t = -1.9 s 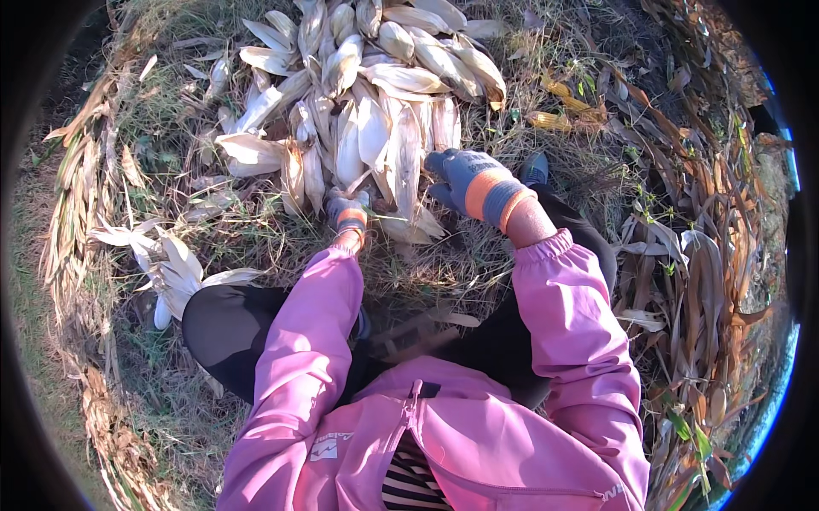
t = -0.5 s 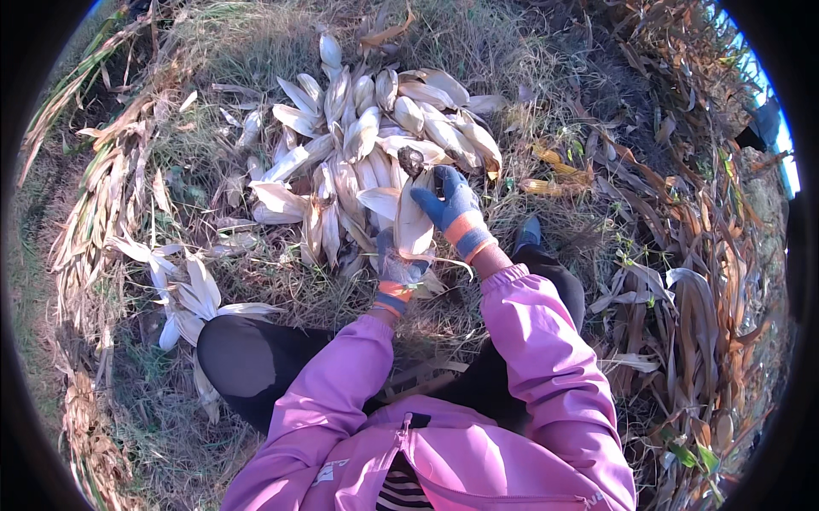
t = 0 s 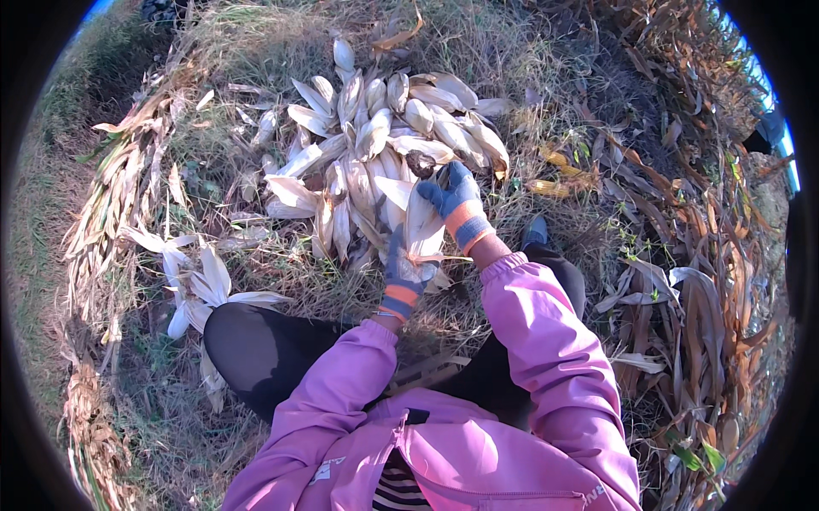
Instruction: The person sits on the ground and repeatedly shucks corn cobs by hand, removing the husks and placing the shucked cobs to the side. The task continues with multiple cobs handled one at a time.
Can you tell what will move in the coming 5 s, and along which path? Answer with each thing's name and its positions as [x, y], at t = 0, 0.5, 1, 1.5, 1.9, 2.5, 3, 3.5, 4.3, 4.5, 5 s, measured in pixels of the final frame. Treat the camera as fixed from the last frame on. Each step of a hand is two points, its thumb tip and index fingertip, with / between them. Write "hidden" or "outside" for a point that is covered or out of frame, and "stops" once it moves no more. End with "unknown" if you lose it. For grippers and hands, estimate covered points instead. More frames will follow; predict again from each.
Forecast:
ear of corn: [424, 215] [419, 215] [384, 212] [412, 223] [409, 222] [401, 213] [385, 213] [338, 227] [354, 202] [370, 210] [402, 226]
pale corn husk: hidden hidden hidden hidden hidden hidden hidden hidden [401, 245] [409, 253] [413, 270]
left hand: [393, 230]/[412, 222] [395, 229]/[417, 225] [383, 234]/[396, 226] [397, 235]/[416, 232] [417, 253]/[428, 241] [420, 249]/[422, 236] [406, 253]/[403, 232] [332, 210]/[359, 210] [342, 218]/[356, 214] [353, 222]/[364, 222] [372, 230]/[369, 225]
right hand: [415, 188]/[431, 180] [419, 188]/[428, 185] [382, 218]/[388, 215] [400, 210]/[400, 211] [396, 220]/[394, 223] [392, 225]/[387, 224] [386, 230]/[382, 230] [365, 289]/[367, 281] [424, 186]/[416, 184] [407, 210]/[404, 196] [386, 223]/[400, 202]

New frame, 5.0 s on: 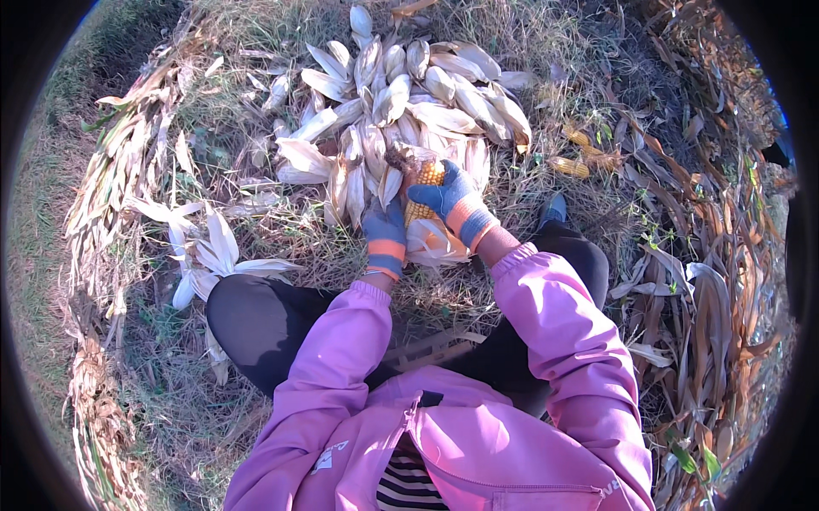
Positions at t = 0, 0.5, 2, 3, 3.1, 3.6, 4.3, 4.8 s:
ear of corn: [424, 194] [417, 193] [430, 198] [436, 203] [435, 206] [433, 205] [406, 216] [447, 194]
pale corn husk: [433, 240] [378, 222] [417, 241] [440, 259] [442, 258] [439, 259] [422, 263] [445, 247]
left hand: [392, 197]/[389, 191] [350, 192]/[353, 191] [426, 241]/[409, 201] [430, 235]/[418, 216] [424, 231]/[420, 215] [427, 234]/[417, 217] [421, 234]/[406, 216] [423, 226]/[419, 209]
right hand: [408, 190]/[423, 168] [418, 179]/[432, 164] [420, 193]/[438, 167] [435, 184]/[442, 163] [433, 185]/[444, 164] [430, 187]/[442, 168] [399, 212]/[407, 190] [458, 164]/[479, 147]

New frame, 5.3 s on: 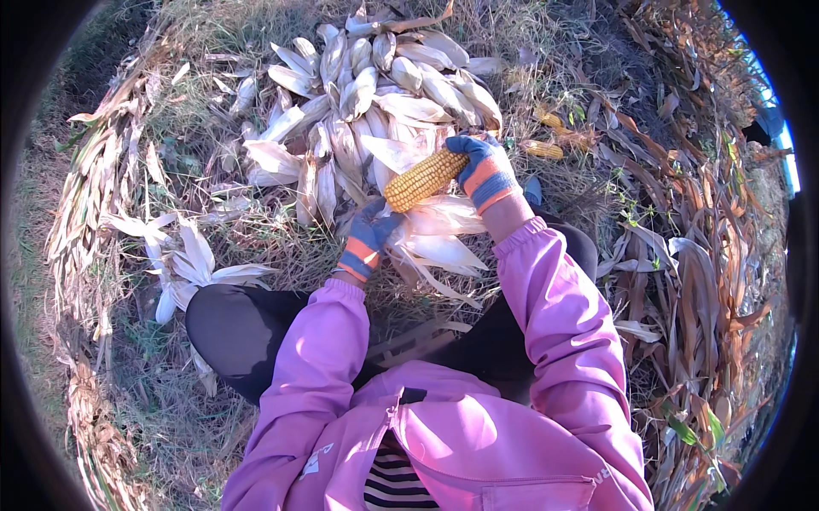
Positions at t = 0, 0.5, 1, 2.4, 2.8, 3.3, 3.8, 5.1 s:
ear of corn: [426, 179] [411, 159] [559, 98] [540, 129] stops
ear of corn: [307, 193] [307, 193] [307, 193] [307, 193] [321, 179] [324, 173] [346, 167] [393, 150]
pale corn husk: [429, 234] [397, 237] [334, 165] [192, 292] stops
left hand: [400, 214]/[394, 198] [384, 210]/[386, 199] [283, 163]/[283, 153] [317, 170]/[303, 160] [317, 169]/[312, 170] [285, 159]/[289, 150] [312, 148]/[322, 144] [335, 180]/[351, 171]
right hand: [451, 135]/[460, 128] [455, 130]/[453, 128] [590, 89]/[596, 103] [427, 188]/[426, 176] [411, 196]/[413, 182] [383, 194]/[378, 178] [360, 199]/[370, 156] [400, 122]/[407, 115]

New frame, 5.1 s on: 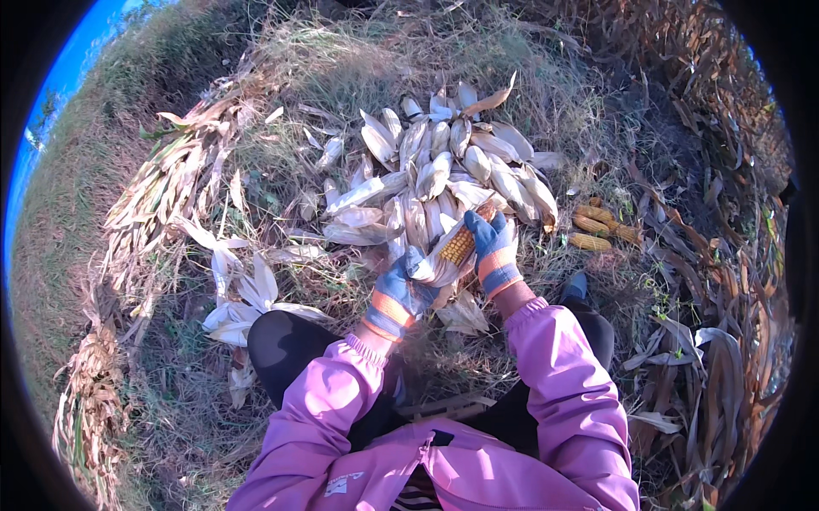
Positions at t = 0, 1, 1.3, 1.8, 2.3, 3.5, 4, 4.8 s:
ear of corn: [463, 240] [488, 233] [488, 230] [491, 236] [485, 240] [426, 259] [405, 247] [439, 236]
pale corn husk: [429, 266] [431, 289] [438, 285] [455, 309] [449, 314] [455, 322] [446, 306] [434, 284]
left hand: [410, 253]/[424, 248] [376, 296]/[383, 300] [358, 252]/[364, 247] [464, 291]/[456, 284] [422, 268]/[423, 265] [397, 223]/[404, 226] [375, 231]/[395, 228] [384, 226]/[407, 226]
right hand: [471, 213]/[477, 207] [504, 198]/[510, 190] [498, 195]/[510, 191] [502, 189]/[512, 192] [488, 193]/[498, 187] [414, 262]/[434, 230] [413, 258]/[427, 234] [433, 244]/[442, 220]

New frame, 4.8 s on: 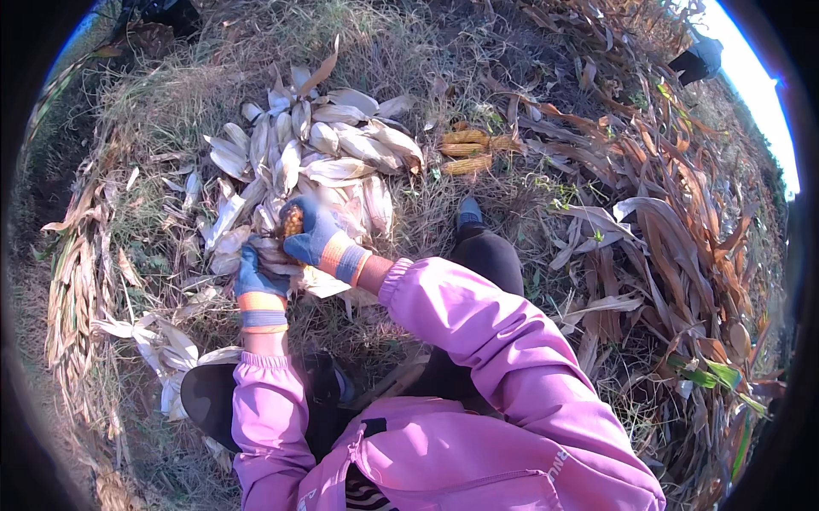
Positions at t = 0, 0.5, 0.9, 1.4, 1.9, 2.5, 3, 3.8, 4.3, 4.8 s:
ear of corn: [293, 230] [303, 228] [314, 234] [335, 209] [339, 205] [337, 215] [326, 230] [304, 263] [301, 271] [298, 261]
pale corn husk: [314, 276] [327, 280] [319, 282] [322, 269] [311, 261] [317, 268] [304, 271] [264, 285] [261, 288] [267, 274]
left hand: [244, 243]/[264, 233] [282, 232]/[289, 230] [252, 243]/[273, 248] [242, 280]/[257, 278] [300, 251]/[265, 239] [330, 249]/[316, 242] [291, 266]/[285, 247] [273, 271]/[268, 267] [270, 272]/[267, 273] [264, 264]/[259, 261]
right hand: [286, 242]/[287, 214] [294, 241]/[293, 214] [303, 216]/[308, 191] [342, 170]/[349, 155] [347, 165]/[360, 151] [340, 171]/[352, 163] [341, 204]/[345, 194] [314, 275]/[323, 247] [306, 288]/[325, 266] [302, 272]/[322, 263]

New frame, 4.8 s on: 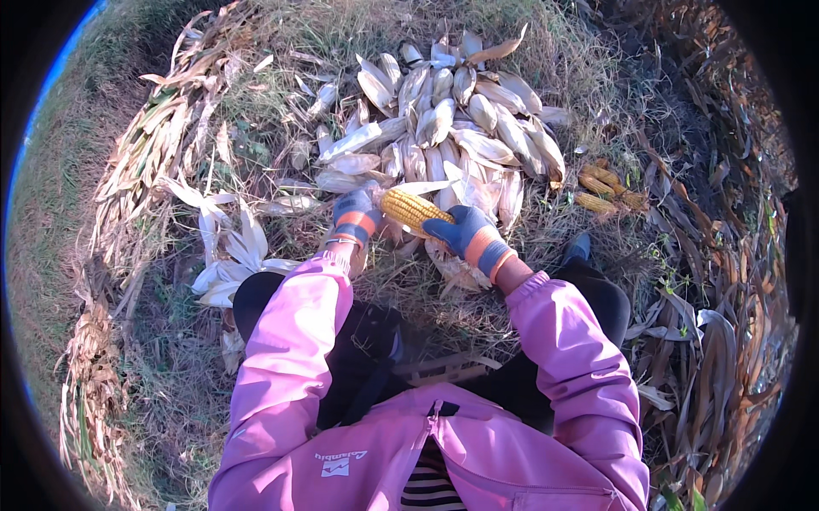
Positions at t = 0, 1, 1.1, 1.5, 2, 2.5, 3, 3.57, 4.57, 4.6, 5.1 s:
ear of corn: [420, 213] [424, 208] [417, 211] [401, 206] [383, 218] [376, 228] [385, 233] [607, 162] [590, 169] stops
pale corn husk: [377, 211] [385, 200] [378, 202] [367, 191] [335, 171] [342, 163] [346, 167] [196, 214] hidden hidden hidden
left hand: [381, 200]/[374, 194] [385, 200]/[370, 181] [371, 196]/[352, 178] [363, 188]/[385, 190] [330, 184]/[351, 185] [331, 181]/[345, 191] [329, 180]/[346, 194] [160, 216]/[168, 207] [275, 157]/[276, 156] [276, 158]/[278, 157] [348, 176]/[346, 173]
right hand: [426, 228]/[445, 228] [439, 211]/[435, 219] [429, 213]/[428, 219] [410, 234]/[432, 217] [397, 255]/[419, 219] [390, 266]/[406, 223] [396, 268]/[409, 242] [592, 144]/[589, 148] [470, 192]/[468, 187] [468, 195]/[467, 189] [476, 168]/[474, 165]

